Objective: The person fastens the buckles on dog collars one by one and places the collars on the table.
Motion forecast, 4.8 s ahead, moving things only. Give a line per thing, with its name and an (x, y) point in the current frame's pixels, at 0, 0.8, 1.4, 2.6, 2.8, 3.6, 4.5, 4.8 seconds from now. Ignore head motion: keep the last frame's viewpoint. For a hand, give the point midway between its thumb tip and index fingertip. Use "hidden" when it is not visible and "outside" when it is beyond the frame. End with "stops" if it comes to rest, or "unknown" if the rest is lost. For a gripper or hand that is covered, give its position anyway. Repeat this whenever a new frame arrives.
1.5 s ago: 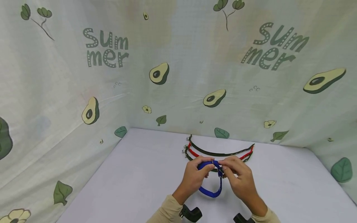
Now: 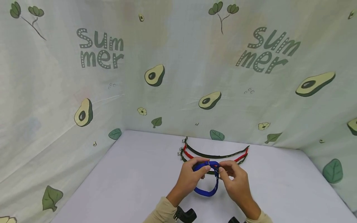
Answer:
blue dog collar: (205, 193) (205, 194) (205, 194) (209, 197) (210, 200) (209, 199) (195, 191) (189, 190)
left hand: (212, 165) (210, 165) (209, 165) (211, 166) (211, 167) (202, 165) (185, 164) (180, 164)
right hand: (222, 168) (219, 168) (217, 168) (215, 168) (214, 168) (215, 168) (207, 178) (201, 177)

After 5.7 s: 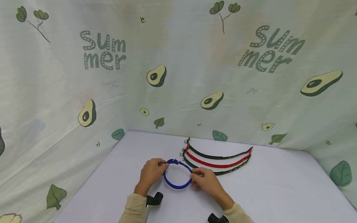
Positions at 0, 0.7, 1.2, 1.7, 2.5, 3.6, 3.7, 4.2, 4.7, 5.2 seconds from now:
blue dog collar: (178, 187) (172, 187) (171, 186) (169, 186) (161, 184) stops
left hand: (168, 167) (162, 169) (160, 169) (158, 169) (156, 167) (162, 160) (164, 160) (181, 160) (192, 164) (194, 165)
right hand: (191, 176) (188, 181) (186, 181) (185, 182) (186, 182) (213, 167) (216, 166) (235, 162) (244, 164) (243, 165)

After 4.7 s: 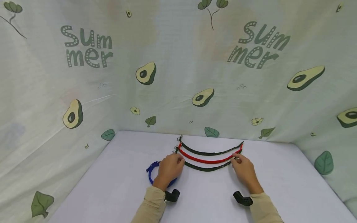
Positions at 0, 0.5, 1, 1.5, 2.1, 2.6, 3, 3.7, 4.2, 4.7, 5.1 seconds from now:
dark green dog collar: (208, 170) (206, 169) (208, 169) (210, 171) (209, 171) (208, 172) (208, 174) (209, 175) (210, 178) (209, 182) (207, 184)
left hand: (185, 162) (187, 162) (189, 164) (191, 168) (190, 164) (190, 162) (190, 154) (184, 152) (184, 149) stops
right hand: (235, 159) (235, 160) (236, 163) (238, 165) (234, 162) (232, 160) (232, 159) (233, 159) (233, 159) (229, 159) (226, 160)

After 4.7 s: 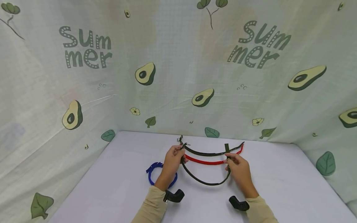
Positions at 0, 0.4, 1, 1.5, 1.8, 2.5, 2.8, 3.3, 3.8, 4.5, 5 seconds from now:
dark green dog collar: (209, 184) (207, 186) (206, 190) (206, 192) (205, 192) (204, 192) (203, 192) (204, 189) stops
left hand: (185, 149) (186, 148) (189, 150) (189, 152) (188, 151) (190, 150) (192, 151) (197, 153) (198, 154) stops
right hand: (230, 160) (226, 161) (223, 159) (224, 156) (221, 159) (213, 159) (209, 160) (210, 161) (210, 160) (208, 161) (204, 161)

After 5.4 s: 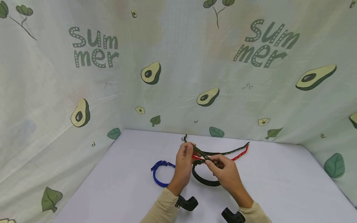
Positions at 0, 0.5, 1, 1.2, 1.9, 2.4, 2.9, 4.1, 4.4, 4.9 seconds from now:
left hand: (195, 147) (211, 160) (215, 162) (214, 160) (215, 161) (211, 158) (209, 157) (208, 157) stops
right hand: (208, 164) (214, 158) (216, 154) (217, 154) (218, 155) (223, 149) (224, 152) (218, 157) stops

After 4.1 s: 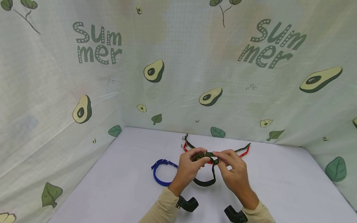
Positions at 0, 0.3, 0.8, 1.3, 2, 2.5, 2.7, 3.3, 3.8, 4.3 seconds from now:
dark green dog collar: (205, 183) (204, 184) (206, 189) (208, 194) (210, 188) (214, 184) (214, 183) (215, 182) (214, 184) (213, 188)
left hand: (210, 157) (210, 157) (210, 155) (211, 153) (202, 149) (198, 146) (197, 145) (199, 148) (214, 158) (218, 159)
right hand: (220, 158) (218, 158) (218, 157) (211, 160) (215, 159) (216, 159) (216, 159) (217, 160) (218, 158) (222, 155)

